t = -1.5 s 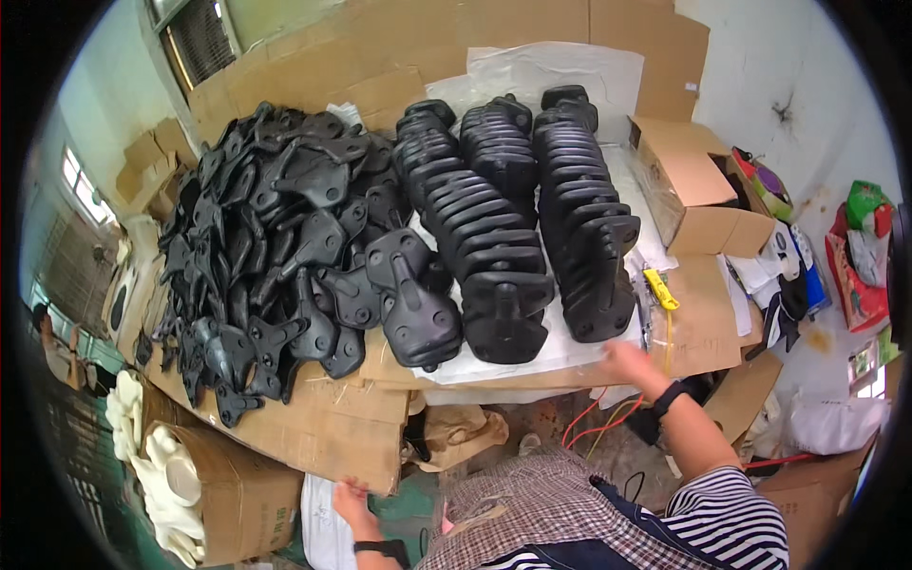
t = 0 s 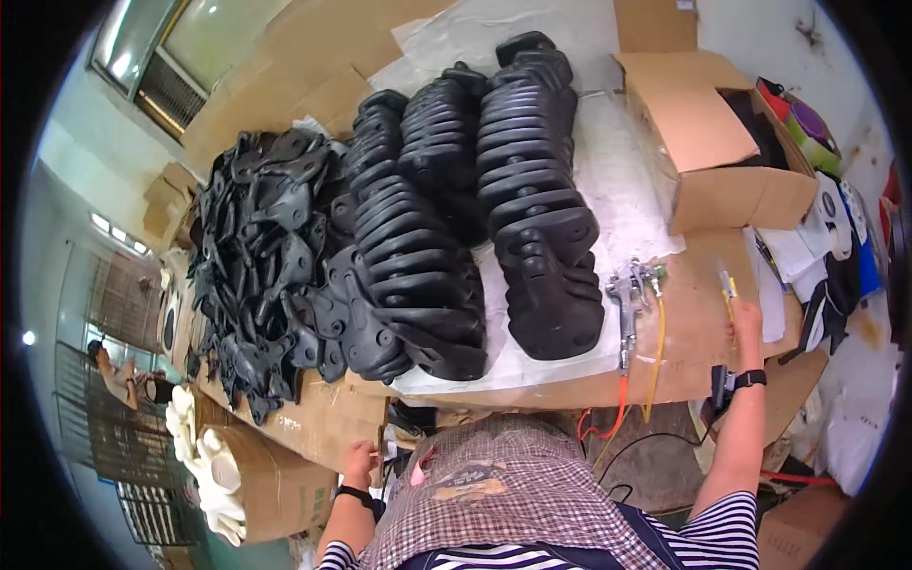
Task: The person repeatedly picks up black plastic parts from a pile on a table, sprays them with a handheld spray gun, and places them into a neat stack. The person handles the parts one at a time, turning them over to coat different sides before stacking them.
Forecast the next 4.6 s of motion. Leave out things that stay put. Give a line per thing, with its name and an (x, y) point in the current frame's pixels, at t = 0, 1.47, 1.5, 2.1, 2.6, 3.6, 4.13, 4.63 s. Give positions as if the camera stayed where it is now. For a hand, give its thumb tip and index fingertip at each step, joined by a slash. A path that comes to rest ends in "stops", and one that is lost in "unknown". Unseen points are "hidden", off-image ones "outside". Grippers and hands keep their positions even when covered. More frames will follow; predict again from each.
yellow utility knife: (730, 292) (699, 313) stops
metal spray gun: (630, 292) (636, 291) (641, 289) (356, 435) (282, 404) (226, 424) (230, 427) (219, 406)
black plastic saddle shell: (313, 320) (313, 320) (313, 320) (311, 305) (198, 335) (349, 341) (194, 228) (268, 258)
left hand: (371, 441)/(372, 441) (347, 386)/(351, 384) (343, 383)/(347, 382) (326, 331)/(321, 329) (253, 360)/(263, 366) (373, 348)/(381, 349) (180, 262)/(184, 261) (265, 277)/(266, 274)
right hand: (734, 294)/(733, 313) (654, 306)/(664, 272) (658, 306)/(669, 272) (458, 465)/(472, 426) (385, 443)/(388, 405) (335, 472)/(361, 432) (349, 486)/(356, 438) (318, 467)/(336, 426)

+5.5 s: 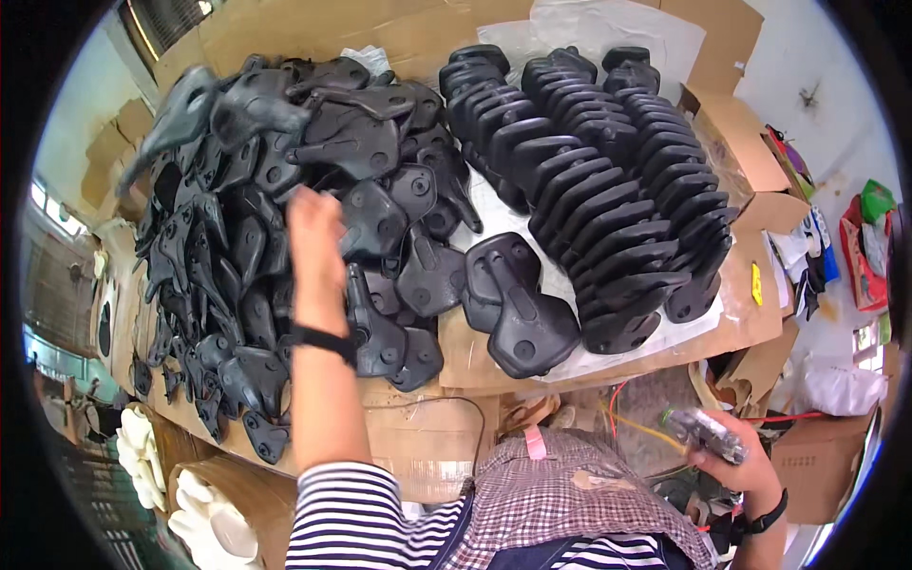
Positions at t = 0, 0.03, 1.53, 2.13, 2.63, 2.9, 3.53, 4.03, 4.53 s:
metal spray gun: (705, 433) (709, 431) (703, 447) (713, 448) (716, 414) (708, 439) (731, 444) (773, 462) (772, 452)
black plastic saddle shell: (530, 325) (530, 325) (530, 325) (530, 329) (433, 284) (485, 295) outside hidden hidden
black plastic saddle shell: (496, 271) (496, 271) (496, 271) (496, 271) (496, 271) (504, 324) (164, 18) hidden hidden
black plastic saddle shell: hidden hidden hidden hidden (634, 287) (634, 287) (634, 287) (621, 309) (668, 350)
left hand: (328, 200)/(322, 188) (366, 232)/(358, 223) (320, 174)/(310, 169) (511, 345)/(503, 331) (407, 308)/(404, 292) (471, 315)/(468, 304) (322, 160)/(318, 149) (573, 328)/(561, 309) (541, 351)/(544, 334)
right hand: (692, 461)/(699, 416) (695, 456)/(701, 410) (693, 475)/(697, 430) (701, 478)/(707, 431) (697, 453)/(706, 399) (692, 464)/(696, 422) (712, 475)/(727, 427) (755, 488)/(767, 452) (757, 477)/(768, 439)

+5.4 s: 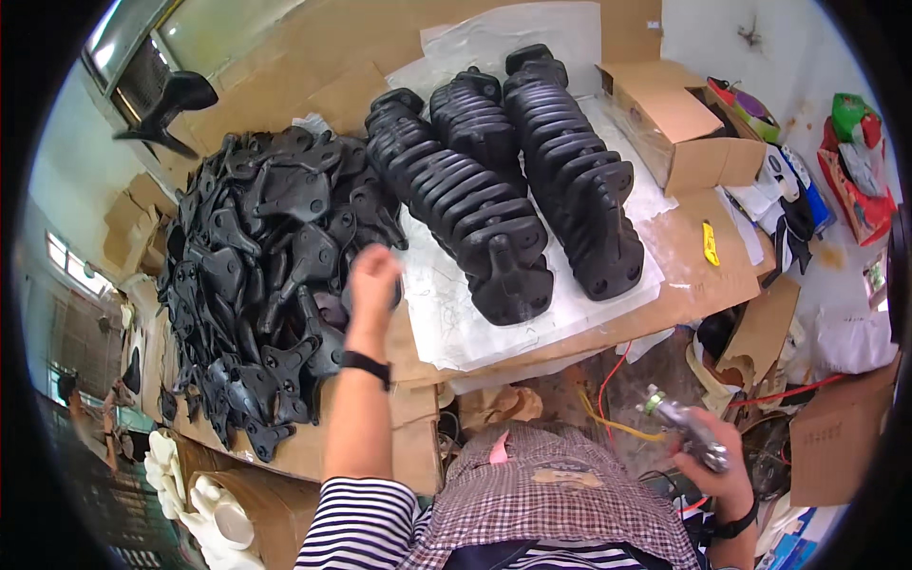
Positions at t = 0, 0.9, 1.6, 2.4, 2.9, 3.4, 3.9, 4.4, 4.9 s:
metal spray gun: (688, 429) (683, 414) (723, 391) (684, 394) (690, 378) (681, 391) (725, 373) (721, 367) (771, 398)
black plastic saddle shell: (510, 285) (504, 255) (145, 143) hidden hidden hidden hidden hidden hidden
black plastic saddle shell: hidden hidden (503, 270) (501, 242) (465, 286) (547, 309) (202, 106) hidden hidden
black plastic saddle shell: hidden hidden hidden hidden hidden (489, 236) (489, 236) (426, 252) (511, 257)
left hand: (394, 264)/(385, 249) (467, 276)/(461, 259) (433, 272)/(424, 258) (467, 265)/(458, 248) (436, 310)/(428, 284) (532, 322)/(514, 300) (418, 231)/(402, 219) (393, 281)/(383, 267) (487, 268)/(476, 259)
right hand: (674, 461)/(685, 413) (672, 440)/(676, 401) (709, 428)/(717, 375) (677, 421)/(678, 380) (685, 407)/(687, 365) (672, 418)/(674, 379) (709, 411)/(716, 356) (706, 403)/(712, 350) (760, 427)/(768, 386)

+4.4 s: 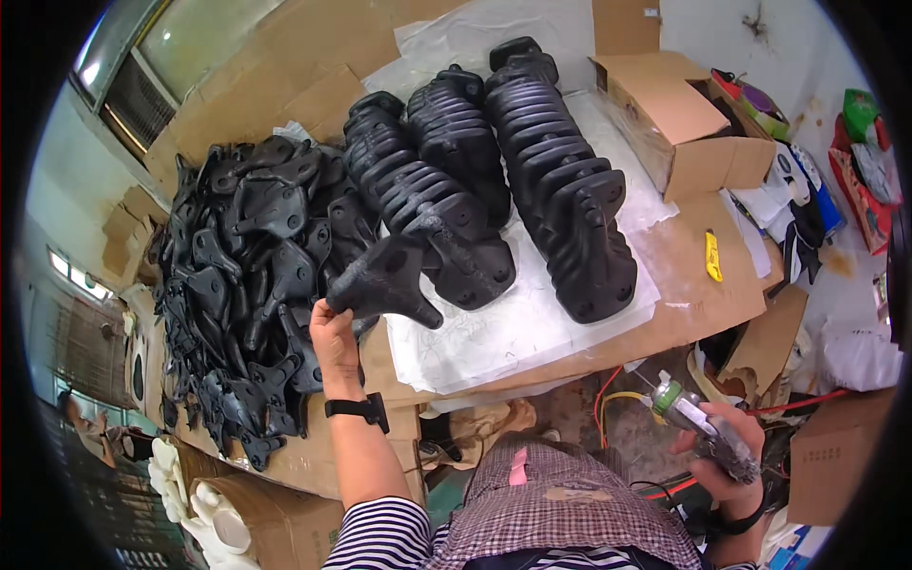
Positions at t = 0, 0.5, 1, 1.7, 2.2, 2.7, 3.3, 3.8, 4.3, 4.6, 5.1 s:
metal spray gun: (705, 427) (759, 455) (728, 447) (686, 424) (712, 417) (762, 441) (712, 456) (711, 457) (708, 445) (723, 448) (683, 442)
black plastic saddle shell: (385, 281) (487, 274) (567, 304) (519, 333) (199, 166) hidden hidden hidden hidden hidden hidden
black plastic saddle shell: hidden hidden (444, 242) (444, 242) (456, 246) (464, 251) (611, 280) (565, 269) (580, 296) (512, 279) (606, 307)
left hand: (357, 309)/(345, 294) (462, 286)/(452, 275) (536, 310)/(535, 277) (490, 341)/(479, 317) (412, 258)/(391, 240) (431, 262)/(427, 245) (594, 296)/(591, 272) (541, 279)/(546, 250) (561, 310)/(564, 279) (489, 295)/(507, 254) (571, 317)/(576, 280)
right hand: (682, 466)/(697, 406) (743, 488)/(761, 438) (714, 470)/(730, 428) (672, 453)/(683, 409) (686, 462)/(701, 402) (740, 468)/(761, 416) (702, 475)/(715, 437) (702, 477)/(717, 439) (702, 467)/(715, 429) (716, 474)/(736, 429) (669, 472)/(680, 433)

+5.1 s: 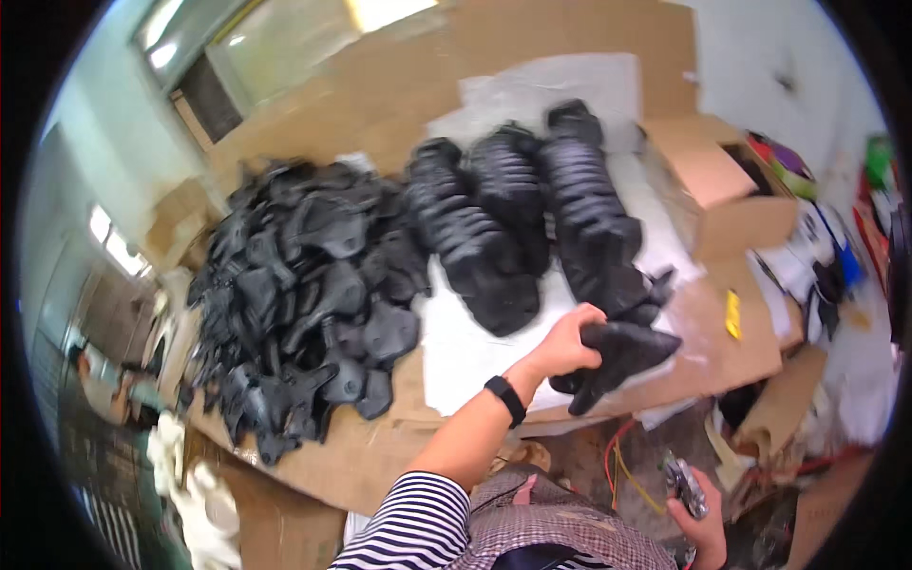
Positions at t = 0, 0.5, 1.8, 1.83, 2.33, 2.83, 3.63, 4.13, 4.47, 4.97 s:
metal spray gun: (684, 484) (659, 436) (644, 435) (647, 436) (772, 273) (709, 297) stops
black plastic saddle shell: (624, 353) (220, 147) hidden hidden hidden hidden hidden hidden hidden hidden
black plastic saddle shell: hidden (474, 293) (441, 271) (450, 271) (254, 160) hidden hidden hidden hidden hidden
left hand: (589, 356)/(598, 324) (260, 241)/(249, 233) (422, 297)/(424, 283) (435, 290)/(436, 276) (236, 207)/(217, 208) (437, 513)/(407, 503) (434, 515)/(411, 508) (440, 516)/(418, 512) (432, 522)/(416, 511) (433, 530)/(416, 510)
right hand: (667, 507)/(681, 472) (631, 466)/(638, 418) (604, 440)/(616, 398) (606, 440)/(619, 399) (746, 285)/(762, 248) (539, 492)/(539, 481) (485, 461)/(496, 456) (472, 451)/(482, 448) (464, 446)/(471, 444) (522, 471)/(524, 470)

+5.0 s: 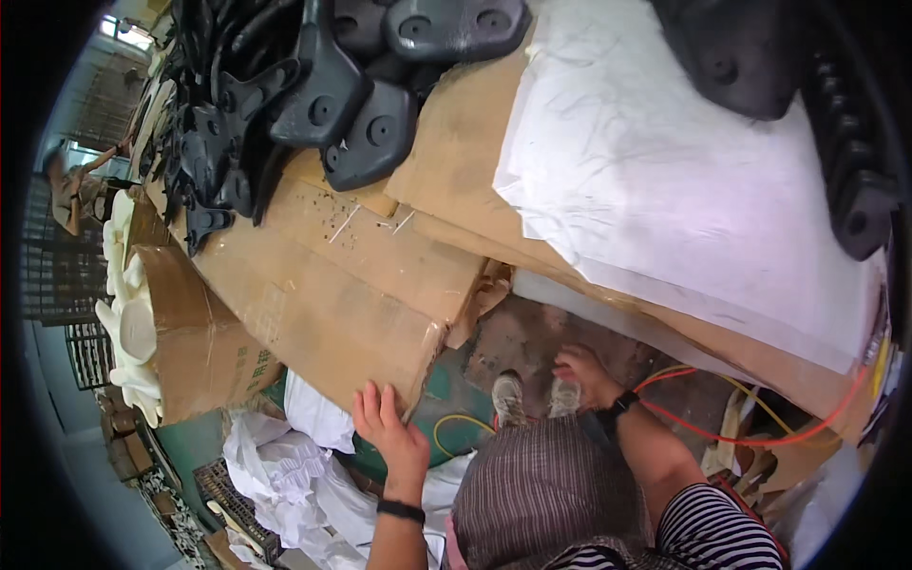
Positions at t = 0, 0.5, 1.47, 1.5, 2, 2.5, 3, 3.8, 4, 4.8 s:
black plastic saddle shell: hidden hidden hidden hidden (734, 40) (734, 40) (734, 40) (771, 65) (772, 92) outside
left hand: (402, 423)/(385, 386) (416, 413)/(398, 365) (448, 404)/(450, 395) (442, 412)/(445, 401) (319, 431)/(328, 428) (494, 161)/(486, 158) (611, 52)/(586, 36) (735, 44)/(733, 41) (734, 63)/(733, 61) outside
right hand: (559, 351)/(558, 347) (668, 406)/(665, 412) (664, 364)/(658, 356) (663, 367)/(657, 357) (739, 343)/(735, 318) (845, 328)/(862, 312) unknown

